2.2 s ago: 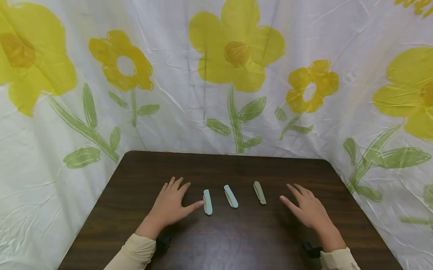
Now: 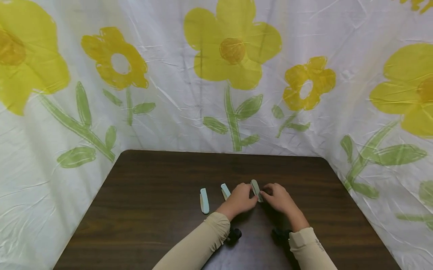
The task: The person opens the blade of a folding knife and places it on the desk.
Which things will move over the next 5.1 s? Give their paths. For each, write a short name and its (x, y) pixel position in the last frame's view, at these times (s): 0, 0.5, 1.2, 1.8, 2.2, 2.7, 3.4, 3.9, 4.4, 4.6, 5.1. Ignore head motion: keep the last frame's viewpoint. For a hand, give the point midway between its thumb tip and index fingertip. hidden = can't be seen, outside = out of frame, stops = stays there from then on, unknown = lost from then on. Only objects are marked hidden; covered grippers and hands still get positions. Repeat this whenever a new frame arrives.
olive green folding knife: (256, 191) (257, 189) (256, 189) (257, 184) (257, 182) (255, 182) (255, 183) (254, 184) (256, 184) (259, 179) (255, 180)
left hand: (253, 197) (251, 196) (251, 190) (252, 180) (252, 179) (248, 179) (247, 179) (248, 177) (244, 172) (239, 168) (233, 165)
right hand: (259, 191) (256, 191) (257, 191) (257, 184) (256, 181) (255, 182) (255, 180) (254, 177) (260, 174) (267, 170) (265, 174)

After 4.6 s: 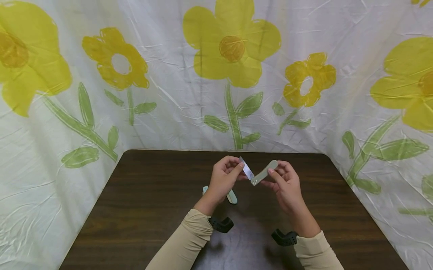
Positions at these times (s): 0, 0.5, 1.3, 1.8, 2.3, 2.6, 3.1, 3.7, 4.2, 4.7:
olive green folding knife: (260, 176) (256, 178) (248, 201) (251, 194) (254, 188) (254, 189) (260, 193) (264, 199) stops
left hand: (241, 165) (234, 163) (239, 185) (233, 175) (234, 171) (233, 171) (225, 176) (219, 184) (219, 187) (222, 190)
right hand: (268, 167) (266, 171) (251, 204) (253, 198) (256, 193) (256, 195) (263, 197) (266, 203) (268, 203) (262, 198)

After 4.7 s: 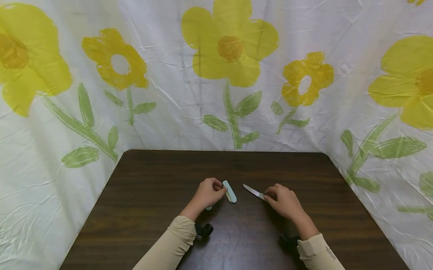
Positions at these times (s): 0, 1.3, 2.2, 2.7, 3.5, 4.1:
olive green folding knife: (262, 197) (270, 201) stops
light blue folding knife: (229, 192) (229, 190) (227, 191) (229, 184) (234, 179) (235, 180)
left hand: (222, 189) (225, 190) (223, 189) (224, 184) (229, 179) (230, 179)
right hand: (262, 197) (230, 195) (227, 194) (230, 186) (235, 183) (235, 180)

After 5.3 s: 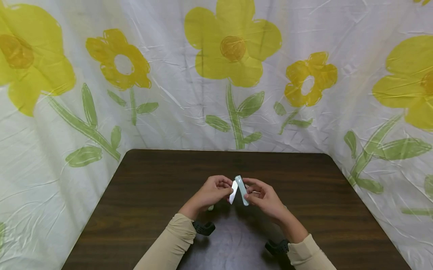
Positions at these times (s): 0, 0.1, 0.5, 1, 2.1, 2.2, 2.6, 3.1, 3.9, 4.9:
light blue folding knife: (241, 187) (241, 190) (243, 190) (244, 187) (245, 196) (246, 199) (246, 210) (244, 227) (255, 203) (256, 205)
left hand: (231, 189) (230, 192) (229, 191) (231, 186) (228, 196) (227, 198) (227, 211) (228, 225) (221, 186) (202, 191)
right hand: (240, 189) (241, 191) (243, 193) (244, 188) (246, 197) (247, 200) (248, 211) (249, 224) (260, 207) (264, 208)

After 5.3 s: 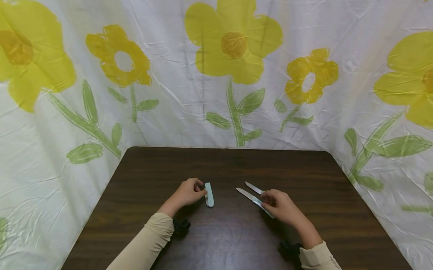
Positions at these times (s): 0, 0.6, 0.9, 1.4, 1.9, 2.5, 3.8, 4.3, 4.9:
light blue folding knife: (209, 195) (209, 195) (209, 195) (206, 190) (209, 189) (210, 188) (217, 179) (222, 180) (223, 186)
left hand: (202, 189) (201, 191) (202, 191) (203, 190) (206, 189) (206, 188) (217, 180) (219, 182) (220, 188)
right hand: (258, 202) (229, 199) (219, 198) (212, 194) (211, 195) (212, 195) (220, 183) (223, 182) (229, 189)

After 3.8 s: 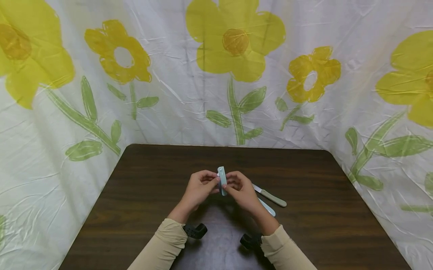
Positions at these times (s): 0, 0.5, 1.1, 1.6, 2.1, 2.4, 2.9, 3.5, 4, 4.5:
light blue folding knife: (222, 181) (225, 183) (229, 189) (235, 182) (235, 184) (237, 186) (239, 199) (236, 212) (232, 207) (230, 208)
left hand: (217, 179) (219, 181) (221, 187) (224, 183) (224, 186) (223, 189) (220, 202) (218, 212) (216, 204) (215, 205)
right hand: (221, 182) (224, 181) (229, 188) (234, 184) (234, 185) (237, 188) (242, 199) (239, 209) (237, 208) (235, 210)

